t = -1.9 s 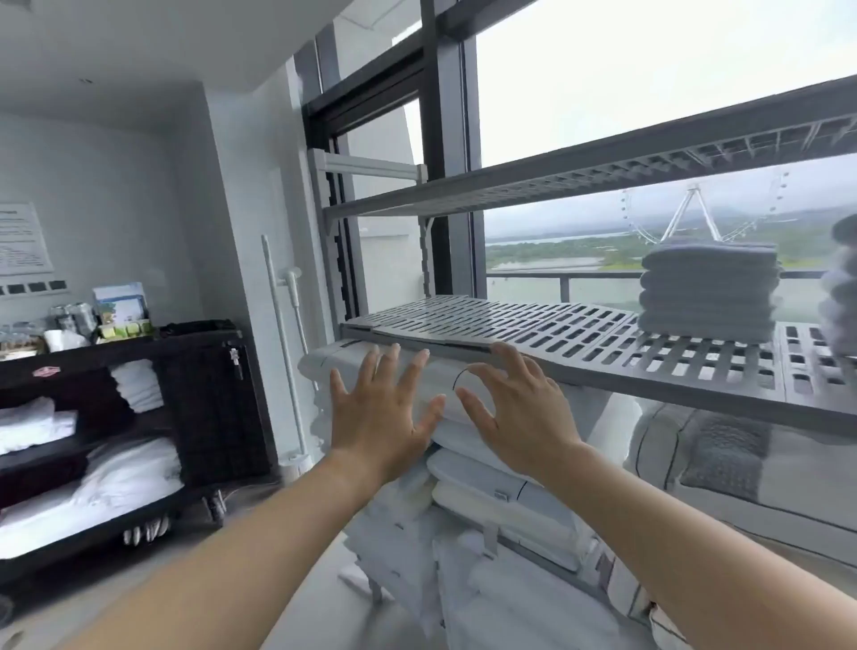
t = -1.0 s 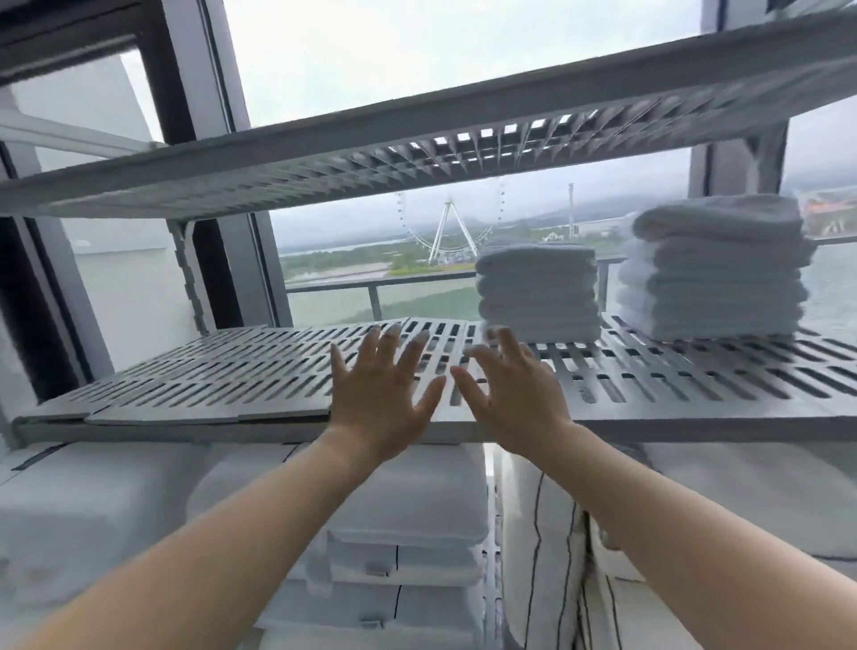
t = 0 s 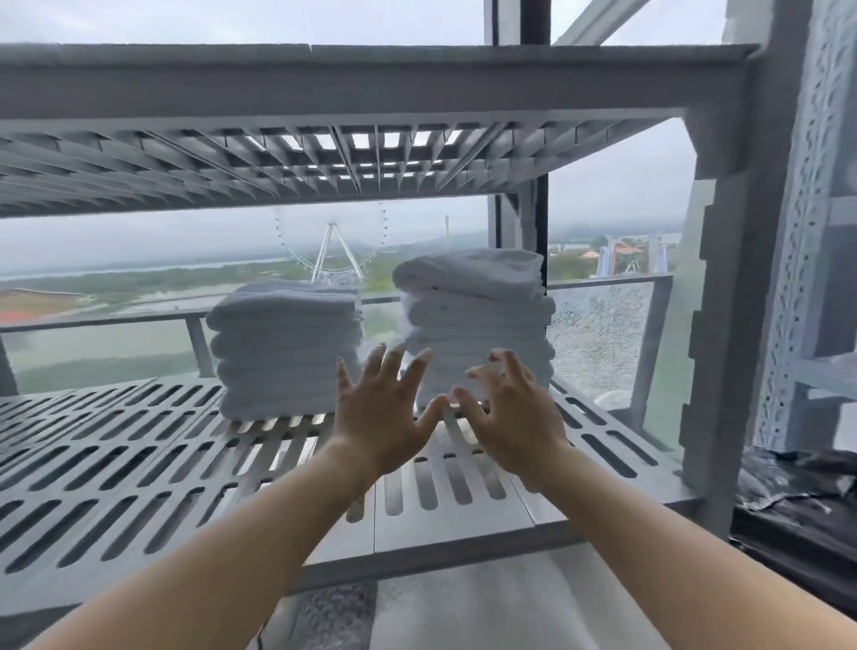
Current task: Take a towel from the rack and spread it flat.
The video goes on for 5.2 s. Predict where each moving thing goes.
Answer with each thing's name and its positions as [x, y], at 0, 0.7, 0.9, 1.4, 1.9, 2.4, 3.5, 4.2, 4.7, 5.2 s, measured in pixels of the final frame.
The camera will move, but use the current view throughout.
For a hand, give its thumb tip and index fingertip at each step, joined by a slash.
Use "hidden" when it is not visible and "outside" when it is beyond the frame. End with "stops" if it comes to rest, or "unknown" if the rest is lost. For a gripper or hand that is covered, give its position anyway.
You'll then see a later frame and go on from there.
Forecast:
white towel: [471, 273] [471, 273] [471, 273] [471, 273] [471, 273] [475, 273] [468, 271] [454, 264] [417, 313] [368, 442]
left hand: [444, 395]/[427, 344] [511, 338]/[488, 298] [496, 318]/[475, 280] [480, 306]/[474, 274] [470, 298]/[466, 264] [472, 290]/[470, 264] [443, 277]/[459, 261] [427, 252]/[440, 235] [355, 336]/[398, 303] [331, 509]/[363, 456]
right hand: [456, 389]/[469, 374] [510, 333]/[518, 321] [508, 312]/[518, 294] [483, 305]/[497, 277] [484, 298]/[489, 272] [511, 308]/[497, 268] [498, 291]/[490, 266] [504, 285]/[489, 254] [472, 359]/[455, 318] [414, 495]/[400, 448]

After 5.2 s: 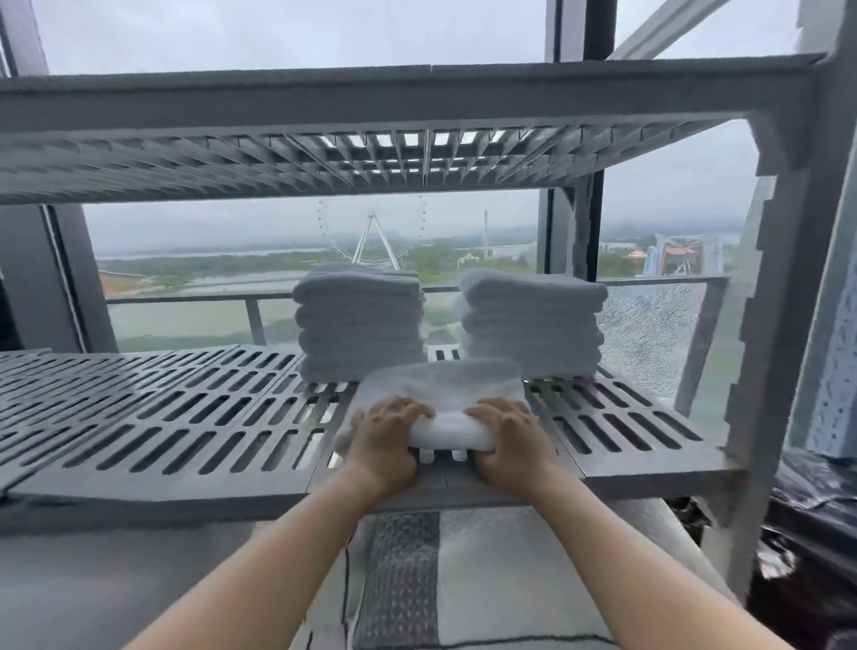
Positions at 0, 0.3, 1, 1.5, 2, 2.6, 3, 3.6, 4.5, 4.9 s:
white towel: [438, 399] [437, 397] [439, 391] [431, 389] [358, 379] [326, 401] [314, 422] [355, 415] [341, 422] [359, 424]
left hand: [408, 450]/[433, 411] [455, 432]/[462, 402] [472, 412]/[477, 388] [408, 347]/[399, 347] [242, 361]/[223, 336] [217, 400]/[217, 350] [263, 365]/[269, 308] [252, 421]/[282, 408] [329, 374]/[349, 368] [337, 377]/[349, 372]
right hand: [477, 445]/[465, 407] [477, 435]/[478, 406] [490, 417]/[486, 379] [443, 374]/[453, 340] [288, 366]/[284, 331] [230, 397]/[204, 377] [286, 377]/[298, 320] [284, 433]/[293, 406] [415, 402]/[408, 393] [434, 385]/[426, 379]

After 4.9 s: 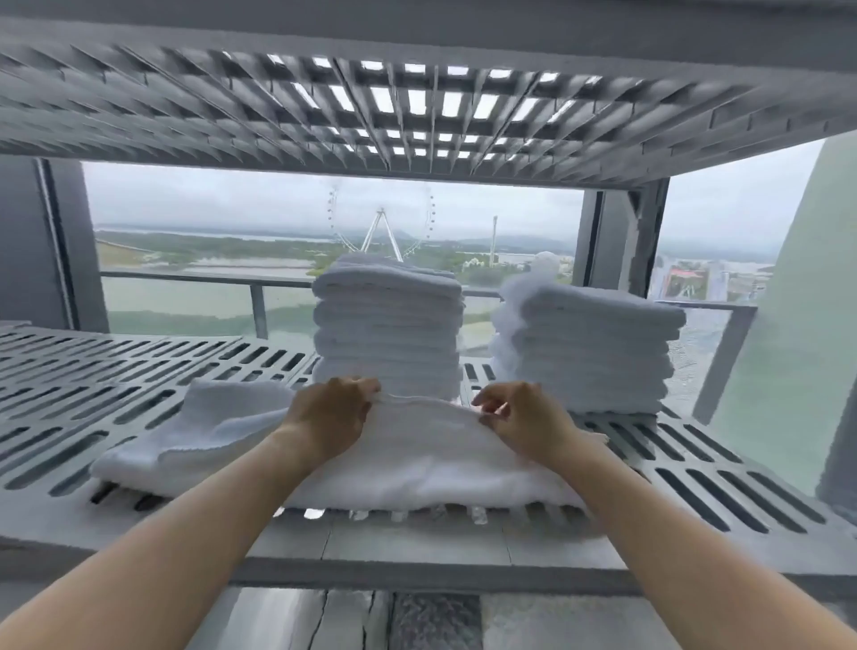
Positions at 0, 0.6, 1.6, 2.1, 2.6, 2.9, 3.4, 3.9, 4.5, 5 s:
white towel: [388, 456] [412, 465] [407, 446] [420, 463] [399, 454] [403, 459] [410, 452] [401, 456] [388, 513] [409, 516]
left hand: [364, 394]/[377, 388] [403, 435]/[400, 417] [348, 364]/[389, 339] [403, 419]/[409, 421] [290, 385]/[324, 358] [356, 417]/[349, 418] [351, 411]/[330, 413] [317, 467]/[317, 452] [260, 634]/[263, 604] [372, 487]/[389, 469]
right hand: [482, 415]/[472, 405] [484, 439]/[480, 435] [505, 387]/[490, 363] [462, 428]/[468, 432] [457, 432]/[461, 430] [444, 428]/[456, 428] [458, 428]/[473, 427] [467, 462]/[478, 457] [464, 648]/[462, 616] [450, 482]/[444, 460]

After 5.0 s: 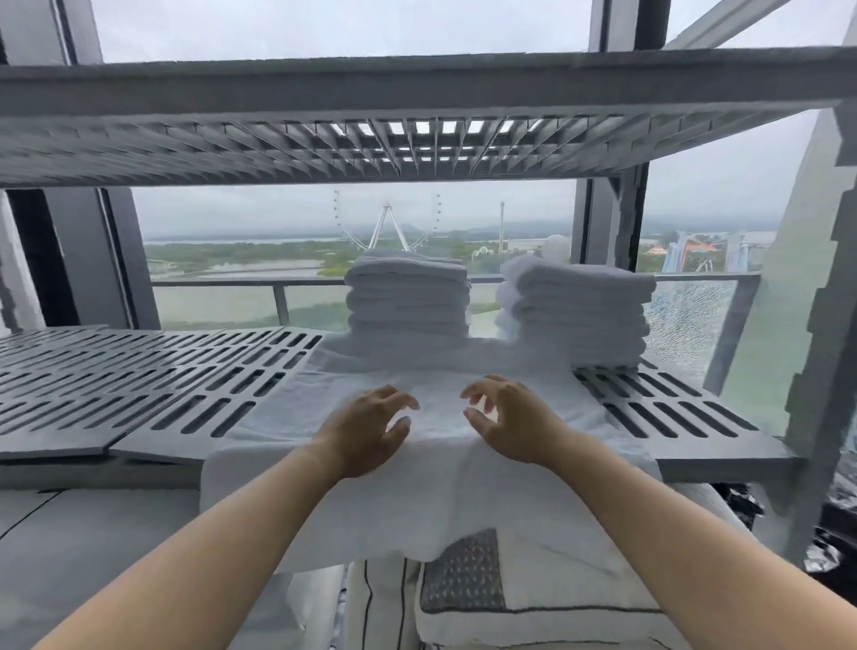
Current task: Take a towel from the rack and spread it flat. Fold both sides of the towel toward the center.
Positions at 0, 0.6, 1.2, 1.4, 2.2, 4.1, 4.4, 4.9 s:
white towel: [435, 436] [447, 425] [421, 421] [418, 422] [369, 440] [218, 402] [212, 403] [226, 403]
left hand: [408, 415]/[419, 405] [436, 400]/[435, 377] [412, 400]/[393, 373] [414, 400]/[396, 374] [363, 412]/[359, 381] [188, 350]/[203, 361] [199, 358]/[216, 357] [214, 391]/[232, 361]
right hand: [463, 407]/[458, 395] [455, 405]/[455, 382] [432, 397]/[423, 378] [430, 397]/[424, 379] [369, 410]/[379, 387] [225, 349]/[238, 350] [223, 348]/[228, 335] [214, 377]/[247, 357]

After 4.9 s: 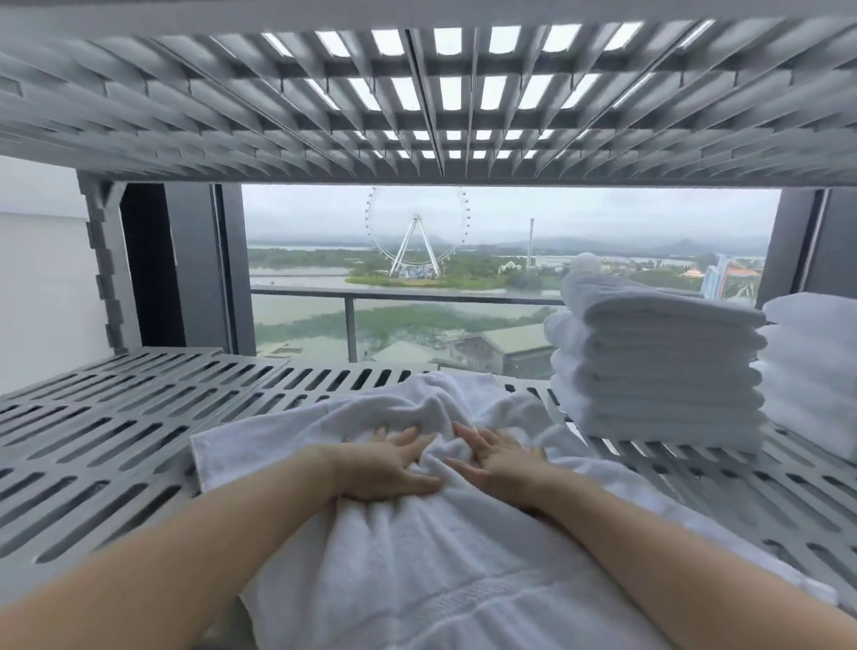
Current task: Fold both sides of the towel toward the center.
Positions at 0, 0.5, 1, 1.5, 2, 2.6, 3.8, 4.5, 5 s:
white towel: [442, 493] [420, 486] [407, 503] [401, 493] [407, 506] [382, 518] [364, 478] [369, 453] [343, 454]
left hand: [442, 482]/[440, 427] [418, 440]/[439, 409] [400, 499]/[394, 448] [372, 468]/[382, 435] [317, 626]/[342, 547] [260, 528]/[266, 529] [331, 466]/[348, 451] [337, 456]/[346, 430] [244, 443]/[277, 432]
right hand: [437, 459]/[451, 420] [438, 424]/[457, 409] [415, 496]/[416, 451] [397, 458]/[402, 434] outside/[406, 563] [506, 523]/[515, 566] [381, 467]/[392, 442] [380, 455]/[379, 428] [307, 470]/[310, 436]

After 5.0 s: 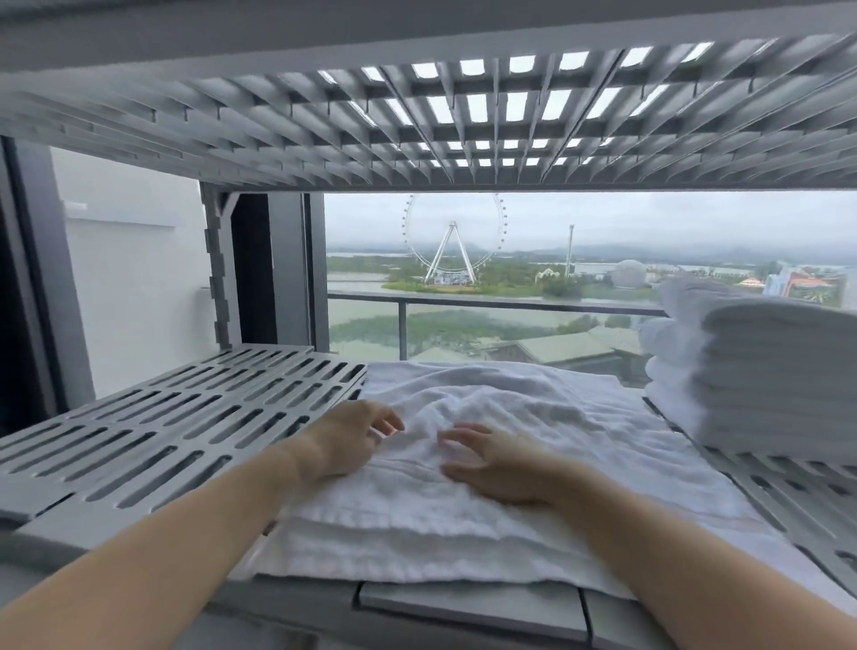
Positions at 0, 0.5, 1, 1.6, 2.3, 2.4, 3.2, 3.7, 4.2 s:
white towel: [469, 449] [487, 444] [479, 449] [469, 464] [474, 462] [465, 465] [444, 460] [429, 468] [460, 462]
left hand: [378, 433]/[404, 425] [373, 464]/[389, 452] [346, 452]/[356, 448] [345, 491]/[368, 492] [315, 455]/[354, 451] [310, 456]/[352, 463] [325, 529]/[338, 519] [315, 495]/[325, 493] [448, 520]/[458, 510]
right hand: [440, 462]/[434, 430] [413, 479]/[421, 451] [418, 475]/[423, 465] [374, 542]/[392, 492] [355, 531]/[394, 464] [307, 552]/[345, 468] [391, 464]/[406, 496] [342, 504]/[349, 525] [472, 570]/[481, 525]

